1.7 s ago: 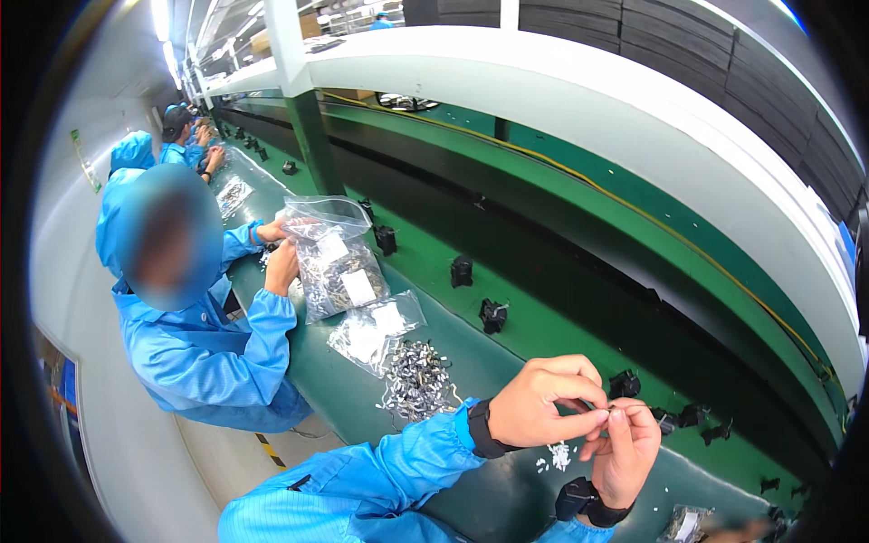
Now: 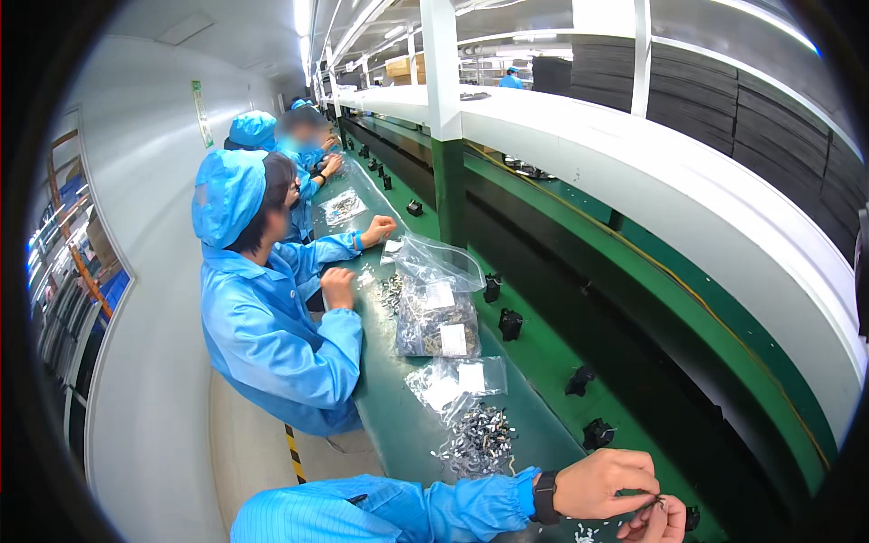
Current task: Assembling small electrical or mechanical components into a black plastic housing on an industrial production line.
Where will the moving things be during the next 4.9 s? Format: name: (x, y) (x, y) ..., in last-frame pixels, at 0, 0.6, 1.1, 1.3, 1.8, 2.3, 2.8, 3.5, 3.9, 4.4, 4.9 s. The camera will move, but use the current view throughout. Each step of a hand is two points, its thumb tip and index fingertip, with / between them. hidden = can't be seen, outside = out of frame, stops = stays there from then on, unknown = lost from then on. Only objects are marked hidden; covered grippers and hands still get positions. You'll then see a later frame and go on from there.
small thin flex ribbon cable: (656, 501) (681, 507) (684, 509) (683, 508) (691, 492) (686, 496) stops
left hand: (642, 498)/(651, 491) (657, 518)/(662, 509) (656, 522)/(663, 514) (661, 525)/(667, 515) (664, 505)/(663, 508) (665, 510)/(659, 514) (663, 515)/(660, 516) (672, 527)/(667, 525) (656, 528)/(653, 528) (666, 531)/(665, 527) (664, 532)/(661, 527)
right hand: (665, 501)/(658, 499) (680, 511)/(675, 502) (686, 515)/(682, 500) (688, 514)/(684, 500) (691, 493)/(670, 499) (692, 499)/(671, 517) (695, 498)/(675, 518) (700, 500)/(679, 523) (695, 502)/(680, 520) stops

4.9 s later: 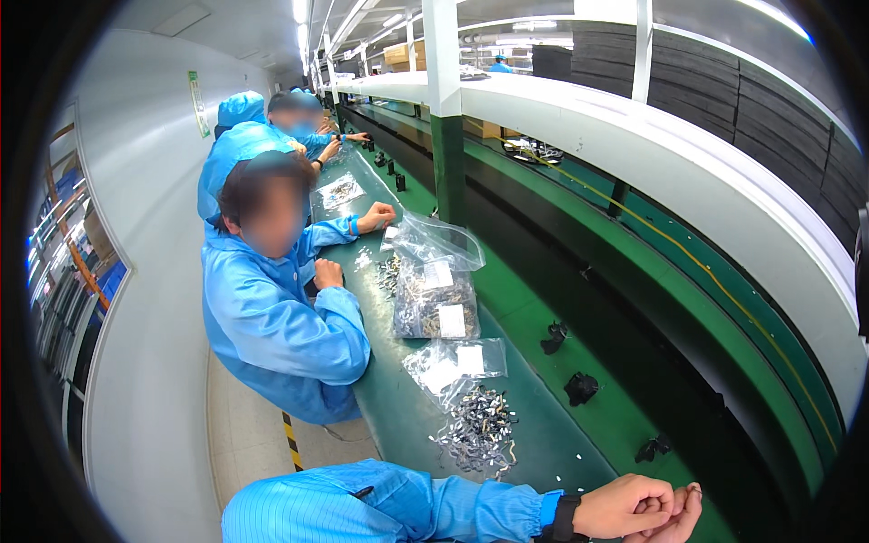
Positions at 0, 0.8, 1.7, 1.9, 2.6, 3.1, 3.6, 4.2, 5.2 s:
left hand: (671, 519)/(667, 515) (668, 519)/(666, 514) (652, 525)/(654, 524) (654, 522)/(658, 520) (670, 521)/(665, 519) (668, 522)/(668, 517) (664, 524)/(671, 517) (663, 522)/(668, 516) (650, 524)/(660, 516)
right hand: (700, 488)/(686, 503) (696, 490)/(684, 501) (691, 501)/(687, 491) (693, 497)/(688, 487) (707, 491)/(697, 495) (707, 490)/(697, 495) (706, 494)/(697, 493) (701, 495)/(689, 502) (689, 495)/(688, 482)

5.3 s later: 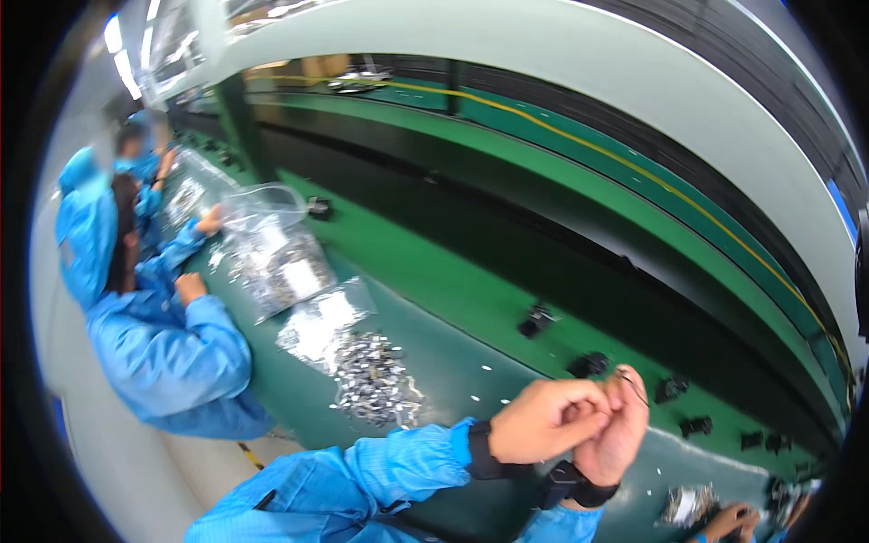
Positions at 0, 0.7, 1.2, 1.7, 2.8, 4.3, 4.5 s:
small thin flex ribbon cable: (634, 387) (627, 369) (634, 363) (624, 367) (619, 365) (634, 372) (636, 371)
left hand: (598, 423)/(604, 414) (599, 418)/(600, 410) (601, 417)/(604, 407) (605, 412)/(603, 407) (608, 414)/(601, 408) (618, 417)/(619, 411) (619, 418)/(620, 411)
right hand: (628, 380)/(618, 370) (634, 372)/(621, 383) (634, 370)/(624, 381) (630, 363)/(624, 381) (630, 366)/(619, 388) (641, 369)/(634, 390) (641, 369)/(634, 390)

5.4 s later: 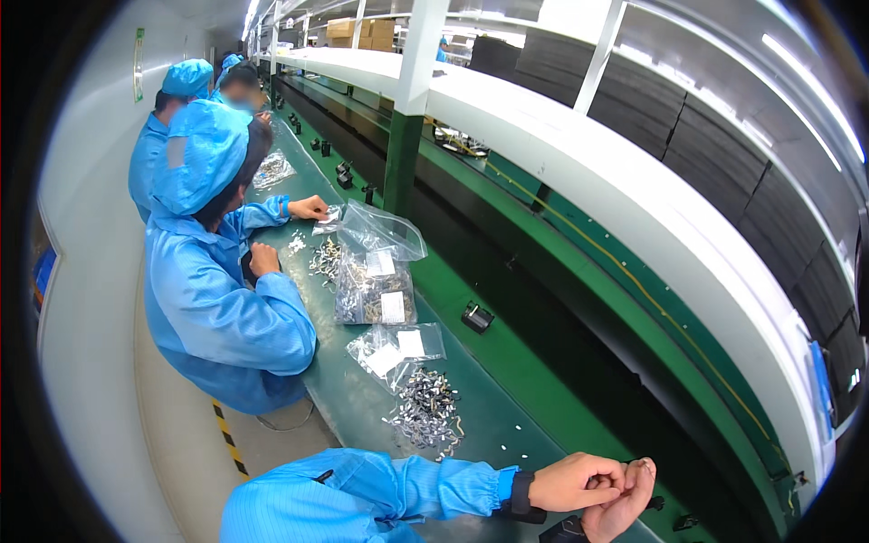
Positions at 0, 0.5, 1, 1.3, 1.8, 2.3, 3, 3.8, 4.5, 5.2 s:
black plastic housing with antenna wire: (477, 318) (477, 318) (477, 318) (477, 318) (477, 318) (477, 318) (477, 318) (541, 372) (626, 447) (607, 475)
small thin flex ribbon cable: (646, 464) (583, 478) hidden hidden hidden hidden hidden hidden (629, 482) (633, 470)
left hand: (618, 495)/(618, 491) (569, 508)/(567, 506) (549, 510)/(547, 511) (542, 514)/(542, 512) (542, 515)/(540, 515) (543, 515)/(540, 514) (544, 431)/(550, 402) (526, 376)/(521, 363) (569, 451)/(589, 407) (569, 518)/(581, 468)
right hand: (646, 469)/(640, 467) (587, 480)/(584, 478) (560, 486)/(558, 484) (549, 490)/(548, 487) (547, 493)/(547, 488) (549, 490)/(548, 489) (558, 483)/(558, 481) (557, 477)/(554, 476) (639, 490)/(650, 485) (628, 481)/(647, 482)

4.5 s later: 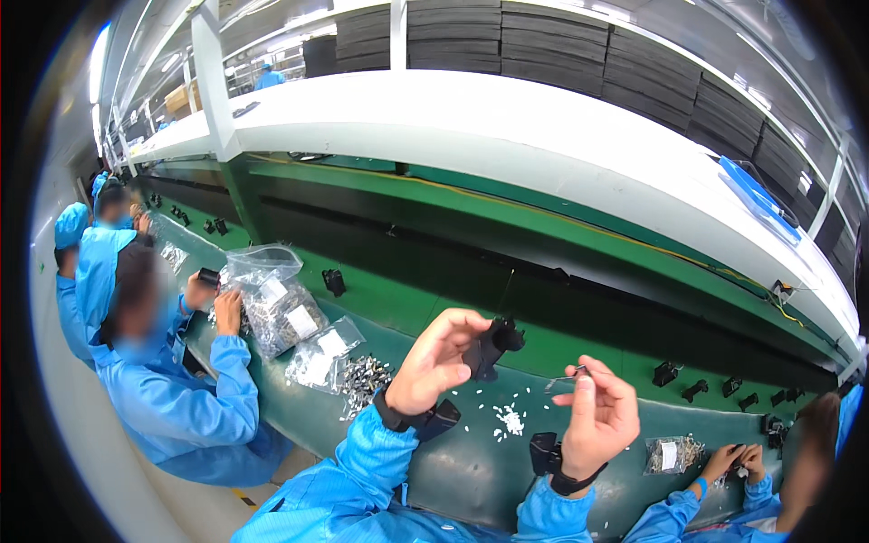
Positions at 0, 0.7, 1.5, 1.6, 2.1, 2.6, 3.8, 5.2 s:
black plastic housing with antenna wire: (490, 348) (535, 370) (523, 373) (520, 373) (518, 378) (520, 360) (522, 349) (494, 356)
small thin flex ribbon cable: (566, 377) (567, 363) (547, 367) (546, 367) (544, 370) (546, 360) (533, 395) (495, 428)
left hand: (471, 373)/(481, 324) (519, 437)/(497, 384) (512, 433)/(485, 382) (512, 432)/(480, 377) (507, 423)/(477, 381) (501, 416)/(493, 364) (487, 361)/(511, 358) (504, 355)/(530, 374)
right hand: (583, 380)/(592, 371) (571, 376)/(588, 369) (551, 381)/(570, 372) (549, 383)/(568, 374) (544, 386)/(561, 377) (547, 378)/(560, 371) (533, 396)/(544, 378) (505, 421)/(501, 403)

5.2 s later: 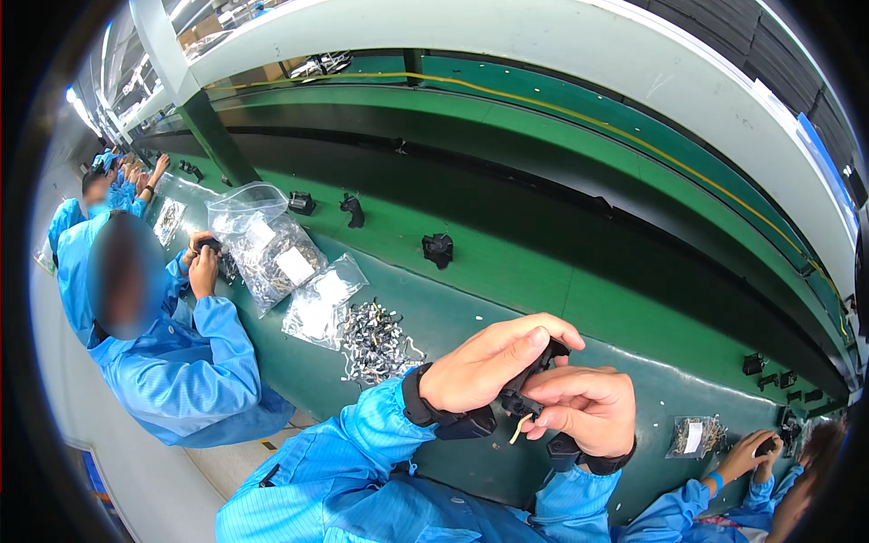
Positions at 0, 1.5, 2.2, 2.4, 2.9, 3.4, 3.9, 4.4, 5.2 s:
black plastic housing with antenna wire: (530, 377) (537, 402) (555, 354) (553, 361) (548, 372) (549, 386) (547, 384) (543, 390) (536, 381)
small thin flex ribbon cable: (521, 425) (520, 438) (558, 375) (562, 372) (547, 381) (547, 379) (549, 376) (557, 371) (539, 360)
left hand: (542, 330)/(575, 347) (554, 335)/(570, 377) (518, 330)/(574, 304) (566, 386)/(587, 326) (547, 379)/(577, 345) (558, 405)/(586, 359) (556, 397)/(581, 356) (558, 407)/(580, 364) (544, 382)/(566, 347)
right hand: (536, 415)/(533, 390) (543, 443)/(547, 418) (565, 381)/(567, 346) (563, 393)/(567, 353) (551, 405)/(556, 370) (552, 414)/(556, 395) (558, 410)/(559, 389) (555, 420)/(558, 400) (546, 409)/(553, 401)

